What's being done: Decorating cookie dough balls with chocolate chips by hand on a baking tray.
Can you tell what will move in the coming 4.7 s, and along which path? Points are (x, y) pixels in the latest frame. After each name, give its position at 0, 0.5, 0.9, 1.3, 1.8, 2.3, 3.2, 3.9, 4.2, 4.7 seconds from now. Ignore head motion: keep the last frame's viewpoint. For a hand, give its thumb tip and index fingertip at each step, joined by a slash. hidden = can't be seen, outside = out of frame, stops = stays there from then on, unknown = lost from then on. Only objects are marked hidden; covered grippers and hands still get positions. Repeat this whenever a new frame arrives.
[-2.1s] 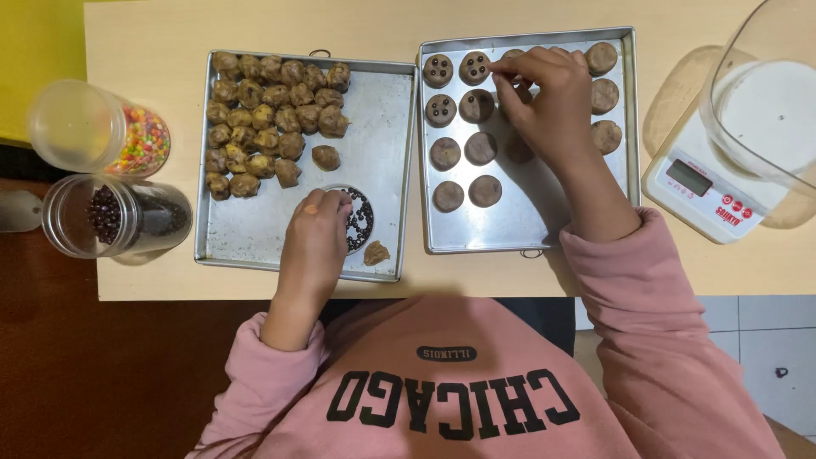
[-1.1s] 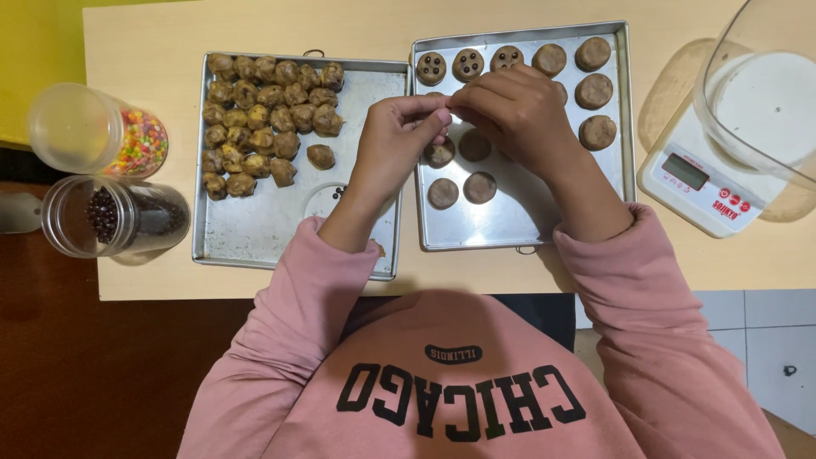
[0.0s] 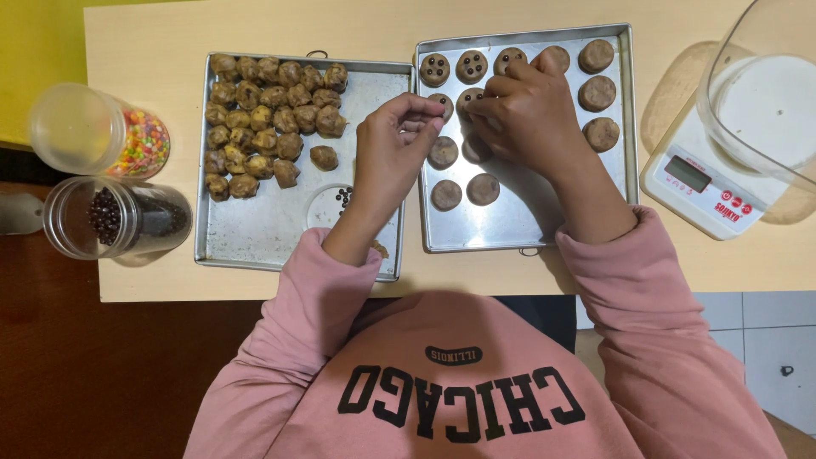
dark chocolate chip: hidden (449, 120) (479, 106) stops
dark chocolate chip: hidden hidden hidden hidden hidden (400, 169) (505, 96) stops
dark chocolate chip: hidden hidden hidden hidden hidden hidden hidden hidden (404, 179) (467, 140)
left hand: (440, 121)/(444, 113) (448, 124)/(444, 116) (370, 183)/(372, 174) (350, 233)/(348, 217) (343, 224)/(344, 222) (401, 174)/(403, 171) (348, 216)/(347, 201) (343, 215)/(344, 219) (400, 178)/(397, 176) (449, 140)/(457, 145)
right hand: (467, 102)/(471, 113) (452, 127)/(450, 115) (483, 105)/(486, 104) (492, 106)/(484, 109) (490, 106)/(492, 113) (440, 156)/(433, 140) (522, 96)/(513, 100) (507, 92)/(514, 92) (457, 143)/(449, 130) (468, 146)/(461, 141)

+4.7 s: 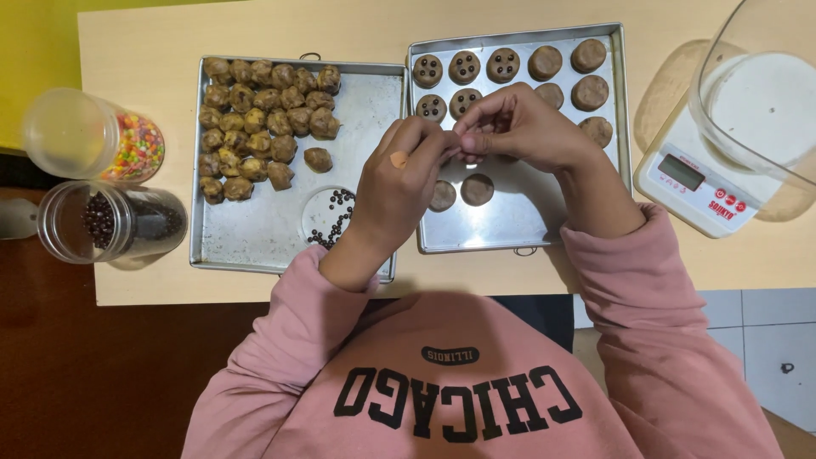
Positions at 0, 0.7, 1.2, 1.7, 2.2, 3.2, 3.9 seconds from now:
dark chocolate chip: (458, 140) (516, 85) (511, 92) stops
left hand: (440, 141)/(449, 146) (347, 217)/(345, 197) (347, 208)/(348, 207) (338, 211)/(339, 208) (331, 216)/(338, 205) (441, 172)/(453, 168) (455, 167)/(459, 161)
right hand: (460, 146)/(454, 142) (524, 83)/(522, 82) (526, 88)/(531, 99) (528, 76)/(523, 76) (520, 80)/(515, 80) (454, 163)/(441, 152) (465, 162)/(457, 156)

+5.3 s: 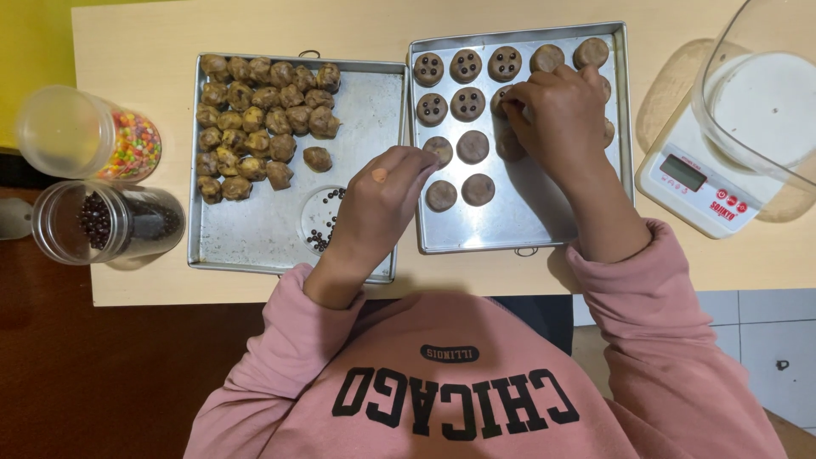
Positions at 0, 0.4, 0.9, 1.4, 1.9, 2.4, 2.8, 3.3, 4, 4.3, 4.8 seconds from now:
dark chocolate chip: hidden hidden (454, 166) (451, 155) (500, 91) hidden hidden hidden hidden hidden hidden
left hand: (433, 167)/(433, 159) (434, 167)/(427, 163) (439, 177)/(446, 168) (448, 176)/(452, 151) (358, 195)/(354, 177) (339, 232)/(332, 218) stops
right hand: (513, 102)/(512, 105) (519, 108)/(506, 107) (452, 173)/(446, 160) (452, 156)/(452, 154) (504, 94)/(502, 94) (436, 128)/(430, 91) (435, 123)/(431, 89) (434, 120)/(434, 90) (444, 114)/(430, 114) (439, 117)/(430, 120) (446, 115)/(435, 119)

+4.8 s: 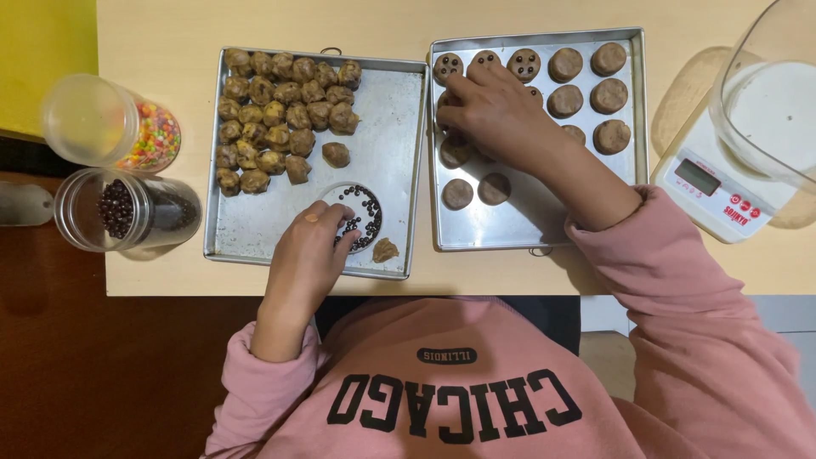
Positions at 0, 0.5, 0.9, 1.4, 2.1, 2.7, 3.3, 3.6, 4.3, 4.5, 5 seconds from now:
right hand: (464, 116)/(454, 119) (451, 111)/(454, 117) (453, 114)/(452, 114) (470, 110)/(461, 112) (470, 118)/(464, 124) (554, 99)/(552, 98) (552, 97)/(546, 94) (545, 103)/(527, 98) (558, 109)/(545, 108) stops

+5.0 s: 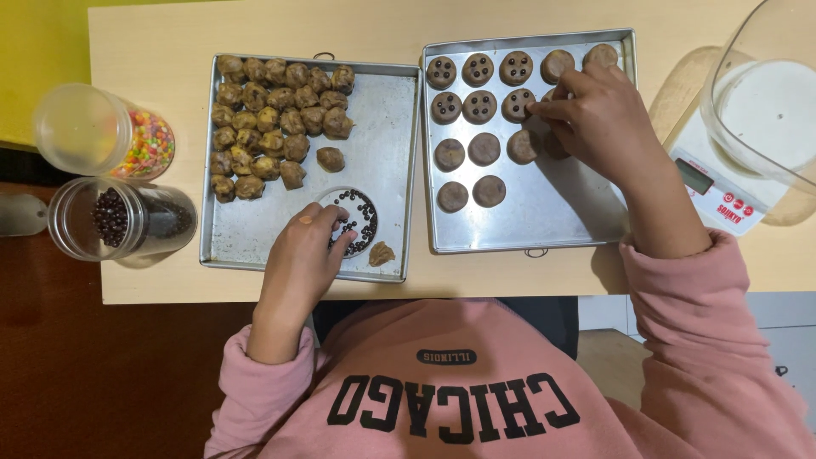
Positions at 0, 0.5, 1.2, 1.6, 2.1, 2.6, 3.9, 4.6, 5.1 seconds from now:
left hand: (351, 234)/(343, 218) (349, 235)/(343, 219) (353, 231)/(345, 203) (367, 231)/(358, 197) (348, 212)/(360, 206) (449, 150)/(456, 142) (499, 107)/(511, 92) (495, 108)/(525, 79) (501, 106)/(525, 79)
right hand: (548, 110)/(532, 107) (476, 98)/(462, 84) (471, 101)/(453, 90) (482, 97)/(455, 77) (552, 50)/(528, 29) (477, 123)/(462, 111) (569, 51)/(562, 49) (521, 88)/(513, 68) (506, 101)/(505, 91)

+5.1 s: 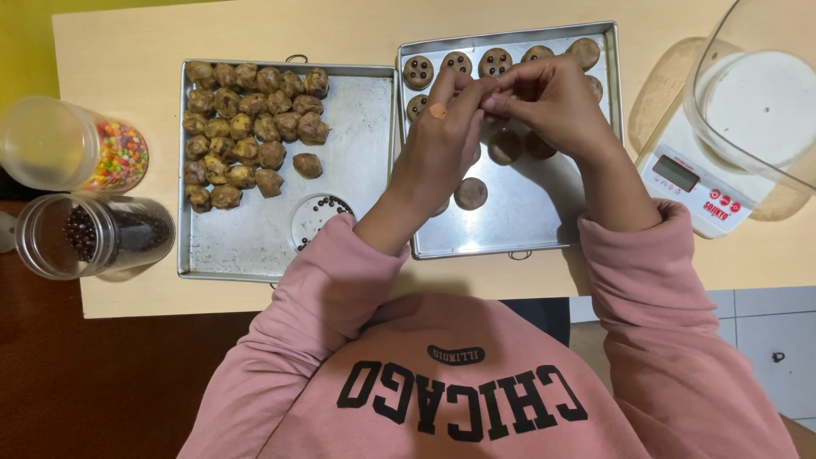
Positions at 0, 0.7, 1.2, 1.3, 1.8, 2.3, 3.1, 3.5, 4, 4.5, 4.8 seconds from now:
dark chocolate chip: (493, 92) (544, 50) stops
dark chocolate chip: hidden hidden hidden hidden hidden hidden (354, 197) (505, 82) (517, 81) (521, 55) (548, 51)
left hand: (476, 110)/(498, 82) (394, 170)/(395, 145) (334, 232)/(332, 215) (335, 230)/(334, 214) (338, 227)/(339, 210) (332, 228)/(335, 215) (347, 202)/(354, 191) (493, 115)/(502, 92) (506, 95)/(522, 79) (467, 103)/(514, 76) (463, 117)/(501, 92)
right hand: (482, 103)/(481, 93) (545, 47)/(544, 44) (561, 50)/(549, 41) (560, 48)/(550, 46) (563, 52)/(546, 42) (546, 51)/(533, 44) (512, 61)/(505, 54) (509, 90)/(492, 97) (516, 81)/(507, 68) (517, 56)/(532, 44) (553, 61)/(551, 44)

